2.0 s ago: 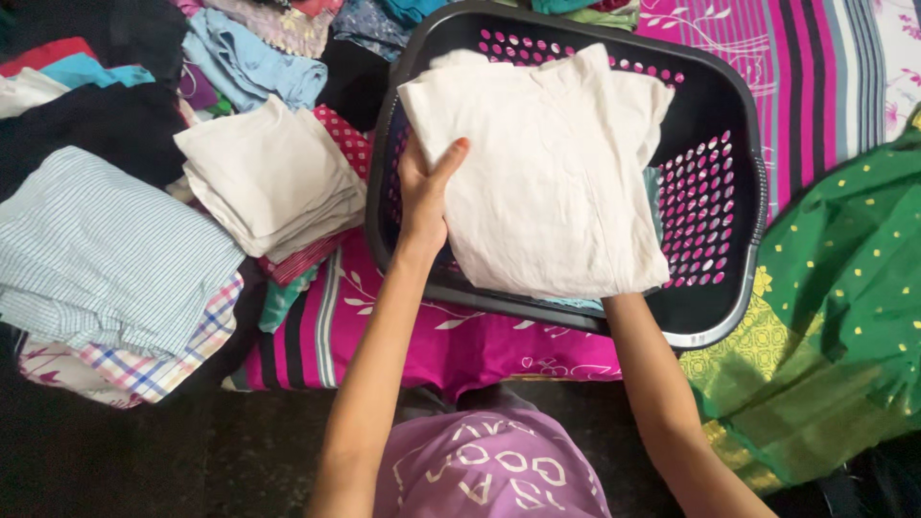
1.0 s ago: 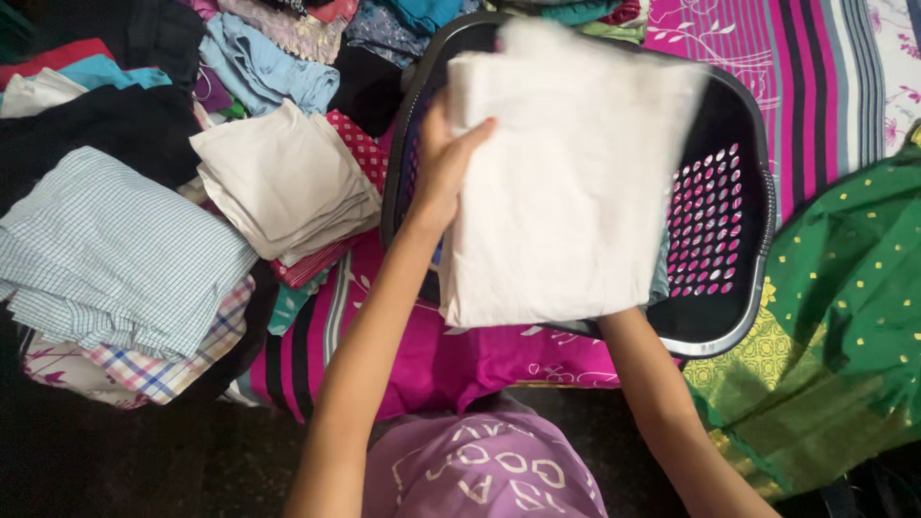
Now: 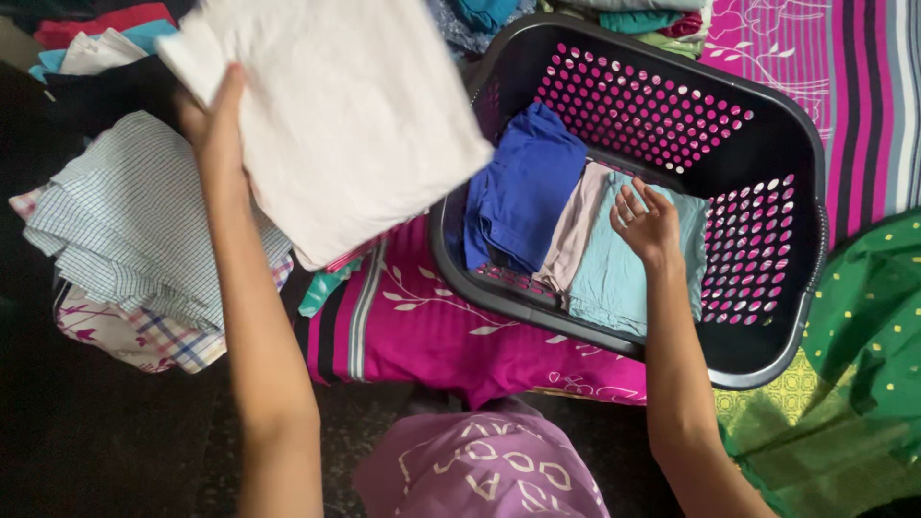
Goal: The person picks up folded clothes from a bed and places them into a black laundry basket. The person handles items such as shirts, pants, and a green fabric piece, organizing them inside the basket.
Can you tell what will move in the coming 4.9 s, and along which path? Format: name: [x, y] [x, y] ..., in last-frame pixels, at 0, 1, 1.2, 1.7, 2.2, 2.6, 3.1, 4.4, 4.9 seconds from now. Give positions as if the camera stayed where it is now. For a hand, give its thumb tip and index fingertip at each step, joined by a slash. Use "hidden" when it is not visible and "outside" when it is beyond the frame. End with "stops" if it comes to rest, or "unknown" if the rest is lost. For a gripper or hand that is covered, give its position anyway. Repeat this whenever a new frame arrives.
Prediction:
white drawstring pants: [338, 115] [337, 158] stops
light aqua folded garment: [633, 259] [650, 265] [657, 260] [664, 234] [621, 246] [620, 250] [619, 247] [616, 246] [624, 222]
left hand: [234, 65]/[241, 52] [494, 195]/[476, 160] [484, 200]/[477, 173] [478, 200]/[476, 174] [480, 198]/[479, 175] [480, 200]/[480, 178] [482, 201]/[482, 180] [476, 201]/[477, 181] [476, 202]/[475, 175]
right hand: [648, 190]/[637, 183] [591, 258]/[656, 229] [612, 251]/[667, 216] [666, 209]/[687, 193] [649, 230]/[694, 211] [640, 250]/[699, 250] [640, 259]/[674, 249] [641, 228]/[672, 221] [640, 202]/[645, 189]

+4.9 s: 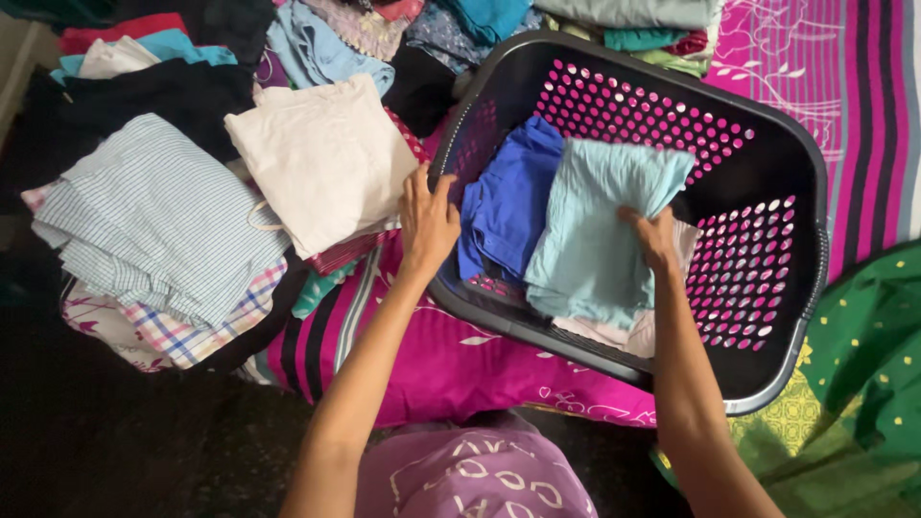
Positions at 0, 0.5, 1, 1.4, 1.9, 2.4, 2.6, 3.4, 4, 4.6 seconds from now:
light aqua folded garment: [604, 230] [534, 102] [311, 157] [306, 153] [284, 157] stops
pale pink folded pants: [633, 325] [633, 325] [633, 325] [633, 325] [618, 273] [612, 275] [622, 252] [622, 260] [618, 264] [598, 251]
left hand: [452, 207]/[452, 179] [474, 179]/[444, 115] [277, 164]/[220, 123] [391, 178]/[369, 146] [460, 197]/[443, 151] [499, 227]/[490, 183] [482, 243]/[482, 190] [482, 241]/[493, 195] [487, 238]/[491, 201] [348, 189]/[335, 161]
right hand: [622, 211]/[628, 198] [571, 136]/[617, 64] [581, 191]/[583, 173] [636, 279]/[644, 263] [636, 248]/[644, 207] [626, 249]/[624, 201] [651, 217]/[656, 204] [642, 247]/[635, 209] [641, 231]/[633, 201] [591, 212]/[583, 197]

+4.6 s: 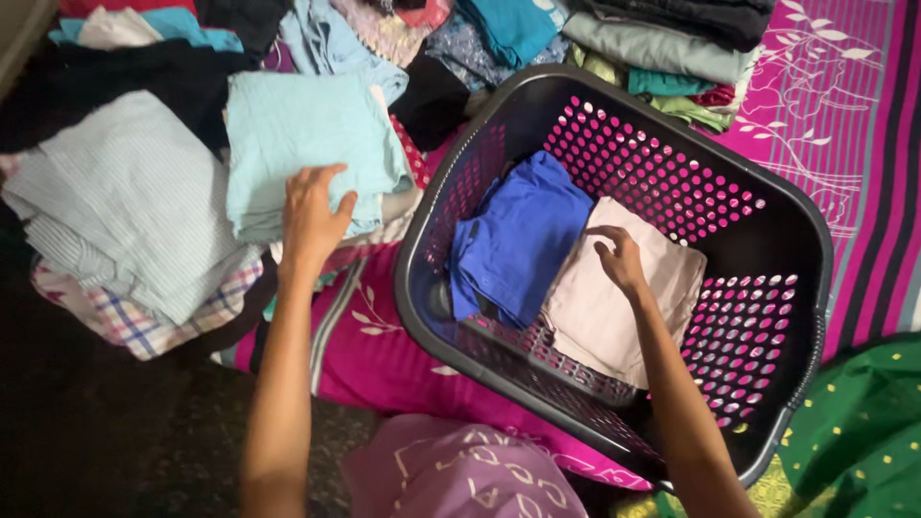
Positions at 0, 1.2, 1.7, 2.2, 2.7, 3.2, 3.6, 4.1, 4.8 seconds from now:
dark gray folded jeans: [684, 17] [661, 22] [661, 29] [664, 33] [659, 37] [663, 13] outside [686, 23] [562, 275]
left hand: [353, 195]/[343, 166] [516, 96]/[524, 80] [521, 86]/[527, 72] [520, 87]/[526, 77] [570, 20]/[554, 16] [608, 4]/[586, 17] outside outside [485, 209]/[502, 206]
right hand: [599, 245]/[592, 229] [684, 20]/[676, 43] [688, 6]/[691, 31] [690, 21]/[689, 38] [693, 56]/[675, 48] [694, 54]/[677, 55] [674, 85]/[638, 51] [738, 174]/[725, 110] [604, 328]/[571, 290]

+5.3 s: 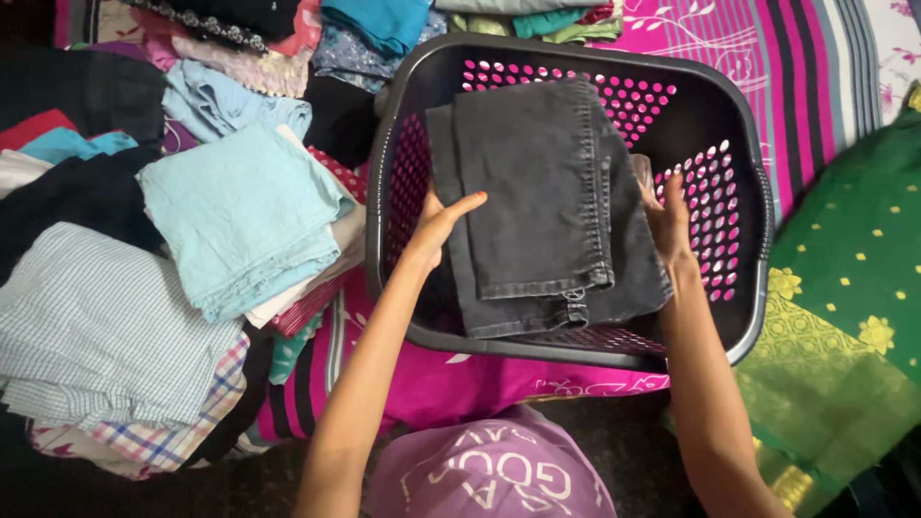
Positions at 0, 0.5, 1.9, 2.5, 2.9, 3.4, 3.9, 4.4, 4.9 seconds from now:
dark gray folded jeans: [540, 209] [476, 201] [490, 212] [487, 206] [490, 218] stops
left hand: [483, 196]/[455, 159] [441, 202]/[421, 156] [437, 237]/[442, 185] [445, 219]/[450, 163] [460, 200]/[451, 137] [466, 156]/[451, 145] [457, 151]/[448, 141] [452, 149]/[445, 139] [449, 151]/[443, 143]
right hand: [674, 177]/[611, 167] [525, 225]/[537, 208] [501, 258]/[502, 201] [500, 246]/[499, 174] [508, 184]/[497, 167] [537, 16]/[538, 5] outside outside outside

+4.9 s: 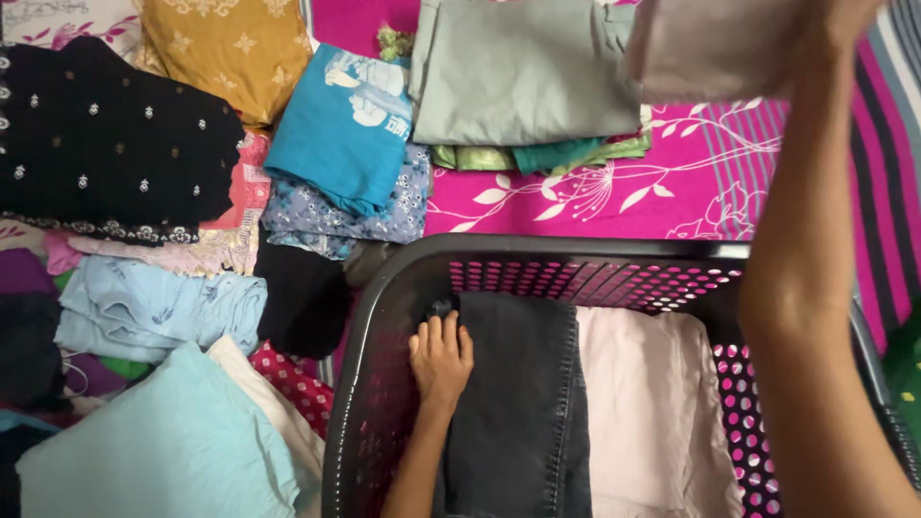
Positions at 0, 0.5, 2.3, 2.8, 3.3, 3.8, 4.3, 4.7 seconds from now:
small pinkish-white folded garment: [719, 46] [748, 156] stops
sage green folded pants: [525, 72] [525, 72] hidden [620, 440] [618, 493] [645, 377] [638, 392] [643, 401]
left hand: [462, 326]/[454, 313] [459, 327]/[451, 313] [560, 372]/[518, 321] [504, 448]/[537, 402] outside/[531, 459] [602, 384]/[559, 332] [586, 381]/[577, 340] [597, 404]/[579, 357]
right hand: [793, 31]/[849, 1] [631, 105]/[666, 40] unknown

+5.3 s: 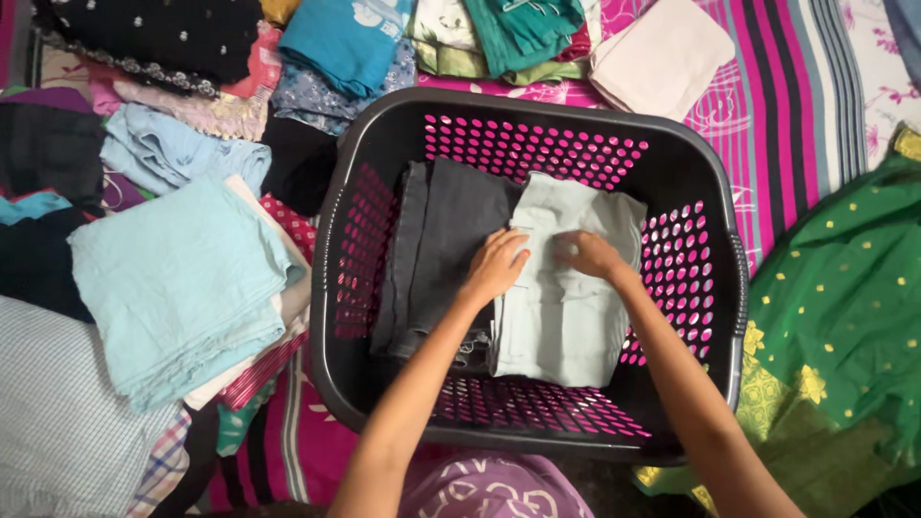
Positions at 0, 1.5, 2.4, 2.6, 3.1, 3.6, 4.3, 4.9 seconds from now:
light aqua folded garment: [180, 288] [145, 275] [147, 287] stops
sage green folded pants: [566, 281] [550, 251] stops
striped and plaid folded shirts: [72, 424] [72, 424] [51, 388] [49, 394] [43, 398] outside [411, 236] [574, 256]
left hand: [529, 254]/[527, 235] [142, 292]/[133, 287] [50, 419]/outside [52, 421]/outside [17, 433]/outside outside [289, 287]/[322, 254] [532, 265]/[506, 227]
right hand: [560, 255]/[558, 232] [201, 353]/[135, 302] [117, 387]/[94, 366] [111, 397]/[73, 370] [109, 422]/[80, 389] [6, 417]/outside [448, 254]/[453, 212] [611, 263]/[638, 225]

